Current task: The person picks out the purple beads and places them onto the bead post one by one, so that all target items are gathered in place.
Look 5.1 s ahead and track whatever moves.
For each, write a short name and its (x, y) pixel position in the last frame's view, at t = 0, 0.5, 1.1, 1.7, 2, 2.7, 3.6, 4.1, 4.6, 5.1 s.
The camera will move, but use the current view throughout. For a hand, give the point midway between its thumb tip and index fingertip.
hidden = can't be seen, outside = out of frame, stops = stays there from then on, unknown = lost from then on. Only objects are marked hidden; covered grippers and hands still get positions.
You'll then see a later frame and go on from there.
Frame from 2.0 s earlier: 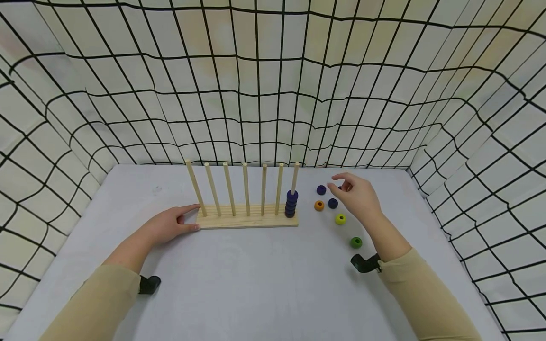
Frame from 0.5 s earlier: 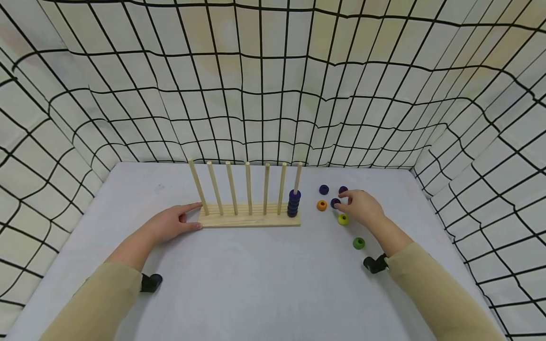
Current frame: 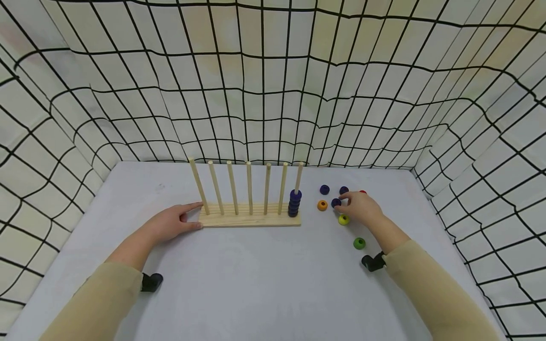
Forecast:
purple bead: (336, 203) (337, 203) (340, 198) (339, 195) (338, 194) (333, 192) (324, 183) (319, 175) (317, 166) (308, 160)
right hand: (327, 204) (327, 205) (330, 199) (330, 198) (329, 197) (322, 194) (313, 185) (309, 176) (306, 167) (298, 161)

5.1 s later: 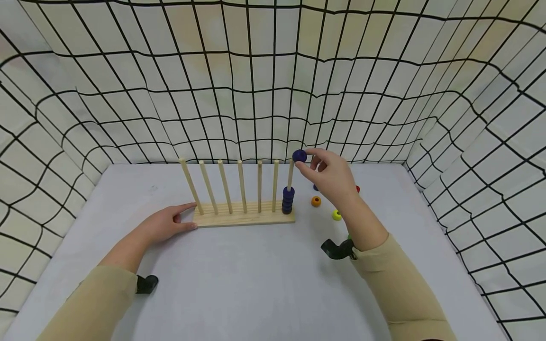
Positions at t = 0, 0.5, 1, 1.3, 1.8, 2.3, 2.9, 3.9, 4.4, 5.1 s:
purple bead: (299, 156) (295, 157) (293, 161) (293, 163) (291, 166) (289, 187) stops
right hand: (289, 158) (285, 160) (281, 162) (282, 164) (282, 165) (284, 164) (292, 165) (317, 173) (325, 178) (330, 187)

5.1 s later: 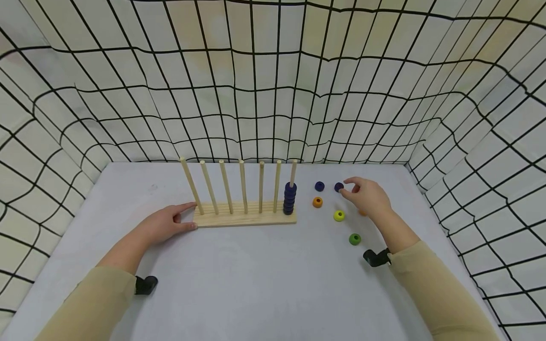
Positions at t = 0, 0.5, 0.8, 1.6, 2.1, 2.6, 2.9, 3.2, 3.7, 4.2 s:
purple bead: (339, 188) (339, 188) (339, 188) (339, 186) (339, 187) (338, 184) (339, 184) (339, 181) (335, 178) (331, 176)
right hand: (332, 188) (332, 188) (330, 188) (329, 187) (329, 188) (328, 185) (329, 185) (328, 184) (325, 180) (321, 178)

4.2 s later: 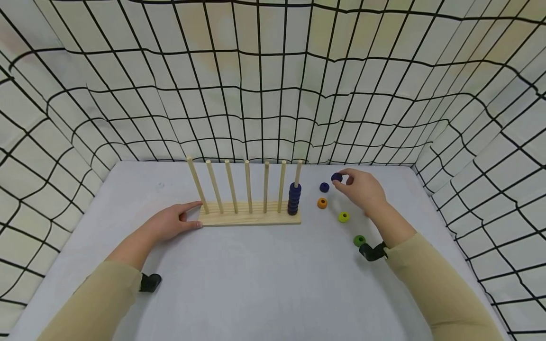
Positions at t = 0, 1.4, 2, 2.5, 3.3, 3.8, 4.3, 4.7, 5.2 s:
purple bead: (336, 177) (319, 167) (312, 162) (306, 160) (302, 159) (299, 162) (299, 164) (296, 182) (296, 182)
right hand: (326, 179) (307, 167) (300, 164) (294, 161) (289, 161) (287, 163) (287, 164) (290, 164) (294, 164)

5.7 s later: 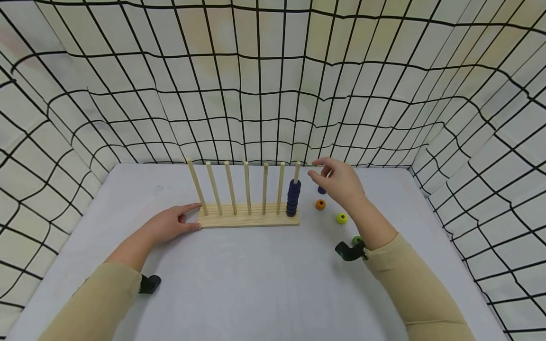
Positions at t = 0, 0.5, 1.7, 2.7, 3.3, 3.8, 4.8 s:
right hand: (299, 169) (305, 175) (310, 185) stops

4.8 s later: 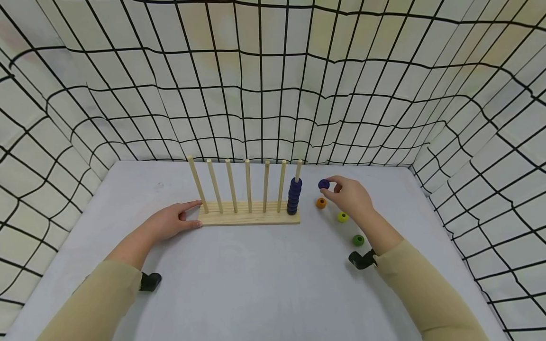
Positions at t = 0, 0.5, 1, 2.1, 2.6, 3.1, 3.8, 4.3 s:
purple bead: (323, 184) (323, 180) (320, 172) (306, 159) (302, 159) (299, 163) (299, 164) (296, 177)
right hand: (313, 185) (312, 182) (308, 174) (294, 160) (291, 160) stops

